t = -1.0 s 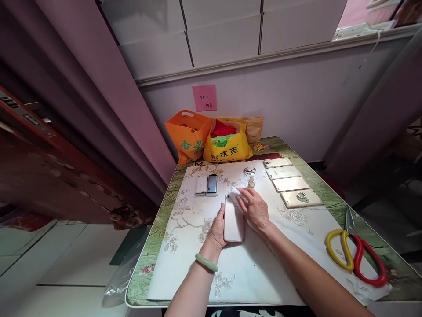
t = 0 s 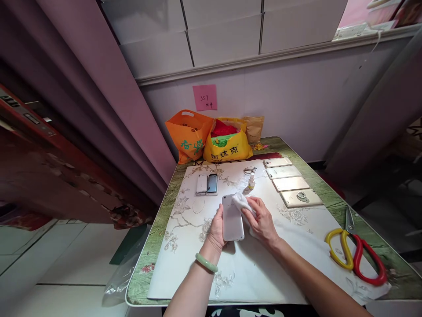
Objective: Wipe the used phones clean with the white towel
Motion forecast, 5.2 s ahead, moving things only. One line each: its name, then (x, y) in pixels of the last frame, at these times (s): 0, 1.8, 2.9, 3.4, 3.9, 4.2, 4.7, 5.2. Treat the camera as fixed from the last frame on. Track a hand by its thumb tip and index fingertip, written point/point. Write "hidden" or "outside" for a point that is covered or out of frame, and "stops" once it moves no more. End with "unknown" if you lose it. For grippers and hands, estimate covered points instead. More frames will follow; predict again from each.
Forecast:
white towel: (254, 229) (263, 219) (255, 224) (259, 224) (240, 217) (242, 220) (265, 225) (272, 226)
left hand: (223, 204)/(236, 207) (228, 205)/(238, 208) (228, 206)/(238, 207) (223, 206)/(237, 205) (235, 210)/(237, 209) (236, 211)/(239, 209) (231, 208)/(235, 206) (223, 203)/(233, 203)
right hand: (245, 208)/(241, 199) (225, 204)/(222, 197) (244, 201)/(248, 193) (254, 197)/(254, 194) (239, 223)/(234, 211) (239, 225)/(234, 214) (254, 193)/(255, 189) (236, 211)/(234, 200)

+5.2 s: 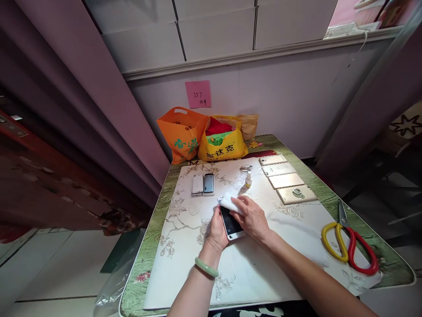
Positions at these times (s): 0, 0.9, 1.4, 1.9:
white towel: (272, 225) (278, 234) (263, 216) (277, 226)
right hand: (235, 211)/(232, 200) (242, 225)/(234, 217) (227, 194)/(222, 188) (231, 235)/(225, 231)

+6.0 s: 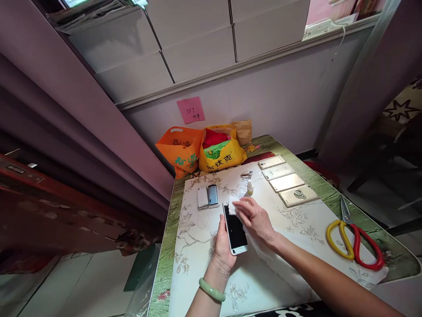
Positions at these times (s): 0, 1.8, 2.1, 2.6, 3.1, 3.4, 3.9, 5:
white smartphone: (235, 228) (214, 213) (219, 218) (218, 218) (230, 222) (234, 229) (230, 219) (238, 223)
white towel: (260, 247) (263, 257) (257, 257) (260, 259) (264, 258) (270, 249) (267, 253) (272, 264)
left hand: (224, 214)/(236, 213) (203, 209)/(213, 204) (209, 212)/(221, 211) (212, 205)/(217, 215) (231, 215)/(231, 214) (232, 217)/(233, 220) (227, 212)/(226, 213) (226, 210)/(240, 215)
right hand: (240, 210)/(234, 205) (249, 219)/(244, 217) (244, 229)/(235, 226) (247, 227)/(240, 223) (238, 227)/(230, 223) (248, 200)/(246, 195) (250, 214)/(249, 203) (244, 235)/(238, 226)

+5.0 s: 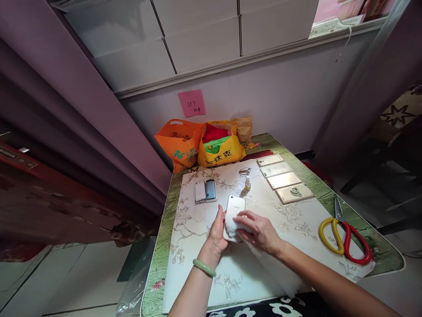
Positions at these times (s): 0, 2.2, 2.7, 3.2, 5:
white smartphone: (234, 217) (228, 219) (226, 211) (221, 207) hidden
white towel: (266, 257) (259, 251) (252, 244) (273, 243) (234, 236)
left hand: (223, 204)/(236, 210) (228, 212)/(230, 216) (226, 210)/(226, 212) (226, 207)/(223, 211) unknown
right hand: (240, 229)/(234, 221) (239, 220)/(233, 212) (244, 222)/(238, 212) (244, 244)/(235, 234) (242, 248)/(231, 244)

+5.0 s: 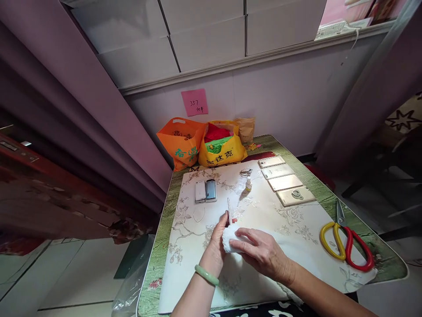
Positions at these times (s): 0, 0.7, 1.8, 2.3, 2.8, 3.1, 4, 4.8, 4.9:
white smartphone: hidden (223, 221) (234, 227) (232, 226) (230, 215) (228, 219) (234, 225) (232, 221) (228, 217)
white towel: (234, 237) (251, 233) (247, 238) (242, 232) (265, 255) (252, 245) (260, 244) (257, 244) (270, 240)
right hand: (242, 249)/(231, 245) (255, 235)/(246, 229) (238, 224)/(236, 213) (240, 234)/(236, 218) (245, 225)/(240, 224) (239, 214)/(239, 207) (238, 210)/(231, 202) (240, 214)/(235, 204) (237, 231)/(230, 220)

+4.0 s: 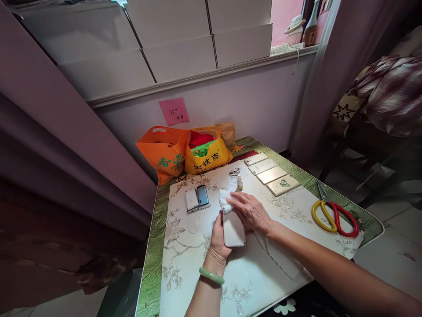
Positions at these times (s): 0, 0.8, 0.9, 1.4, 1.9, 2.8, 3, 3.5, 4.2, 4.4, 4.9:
white smartphone: (233, 225) (231, 222) (226, 219) (229, 222) (231, 225) (228, 217) (228, 222) (230, 221) stops
white towel: (263, 237) (260, 238) (272, 230) (259, 239) (259, 238) (233, 228) (272, 239) (270, 237) (275, 236) (269, 237) (234, 226)
right hand: (235, 208)/(227, 201) (237, 212)/(231, 203) (238, 230)/(229, 220) (236, 215)/(229, 205) (232, 212)/(225, 204) (238, 231)/(228, 225) (244, 258)/(231, 253) (249, 205)/(243, 198) (237, 235)/(227, 232) (241, 206)/(235, 200) (237, 230)/(228, 219)

